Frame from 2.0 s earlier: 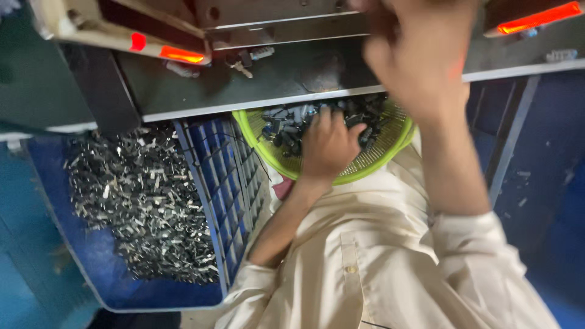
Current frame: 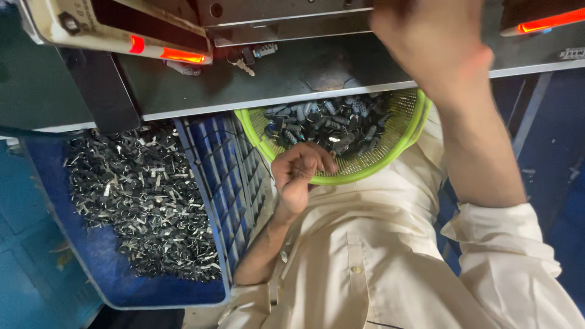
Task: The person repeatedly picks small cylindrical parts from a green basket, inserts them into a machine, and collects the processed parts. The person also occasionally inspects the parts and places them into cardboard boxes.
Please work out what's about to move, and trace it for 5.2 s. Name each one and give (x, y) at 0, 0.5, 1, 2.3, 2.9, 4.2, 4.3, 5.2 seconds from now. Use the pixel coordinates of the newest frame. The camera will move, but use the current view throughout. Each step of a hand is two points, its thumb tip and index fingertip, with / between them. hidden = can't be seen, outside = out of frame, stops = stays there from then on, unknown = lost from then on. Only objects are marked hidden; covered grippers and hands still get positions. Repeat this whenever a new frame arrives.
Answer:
grey lock cylinder with blue cap: hidden (348, 152) (349, 153) (383, 146) hidden hidden hidden hidden
grey lock cylinder with blue cap: hidden hidden hidden hidden hidden (389, 149) (399, 130) hidden
left hand: (311, 162)/(321, 167) (341, 155)/(333, 148) (340, 160)/(339, 153) (325, 171)/(331, 131) (351, 141)/(352, 127) (369, 164)/(364, 156) (350, 160)/(346, 154) (310, 161)/(315, 161)
right hand: (394, 12)/(389, 11) (361, 147)/(363, 143) (367, 151)/(363, 147) (383, 141)/(389, 133) outside (383, 144)/(403, 133) (387, 134)/(406, 119) (391, 43)/(383, 47)

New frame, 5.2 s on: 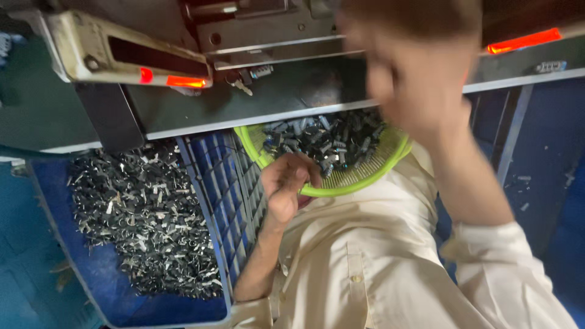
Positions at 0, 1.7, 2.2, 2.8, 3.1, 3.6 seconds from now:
grey lock cylinder with blue cap: hidden hidden hidden (352, 159) (366, 159) (379, 148)
left hand: (302, 173)/(307, 174) (342, 134)/(338, 119) (337, 128)/(343, 118) (345, 166)/(337, 150) (354, 164)/(347, 157) (322, 169)/(322, 164)
right hand: (371, 59)/(363, 62) (384, 33)/(378, 30) (387, 145)/(389, 141) (364, 162)/(362, 151) (367, 164)/(375, 149) (375, 153)/(392, 137)

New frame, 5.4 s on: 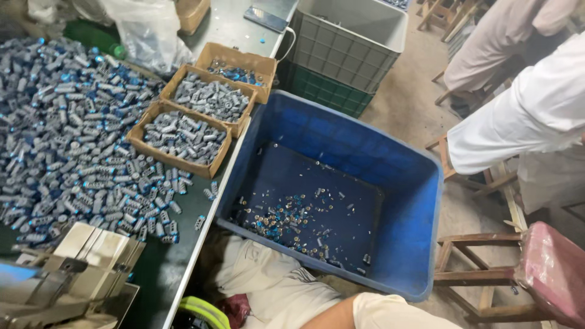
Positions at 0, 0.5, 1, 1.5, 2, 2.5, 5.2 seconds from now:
grey lock cylinder with blue cap: hidden hidden hidden outside outside (212, 234) hidden

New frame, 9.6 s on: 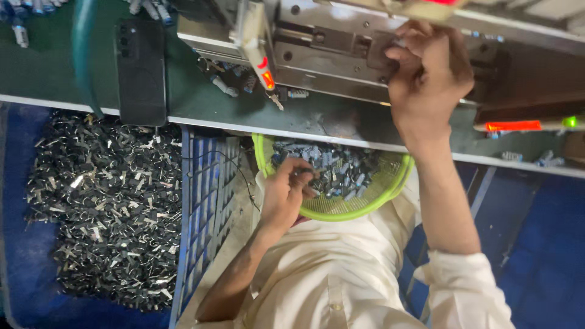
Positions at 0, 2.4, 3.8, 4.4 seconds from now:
left hand: (308, 175)/(310, 169) (364, 174)/(370, 166) (329, 149)/(326, 144) (346, 201)/(336, 186)

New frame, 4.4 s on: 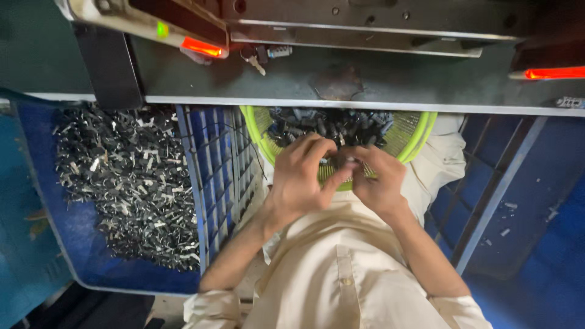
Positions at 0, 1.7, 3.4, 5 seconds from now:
left hand: (346, 171)/(334, 155) (311, 178)/(314, 185) (312, 154)/(323, 146) (319, 173)/(325, 184)
right hand: (353, 162)/(349, 152) (403, 13)/(412, 17) (424, 21)/(410, 18) unknown

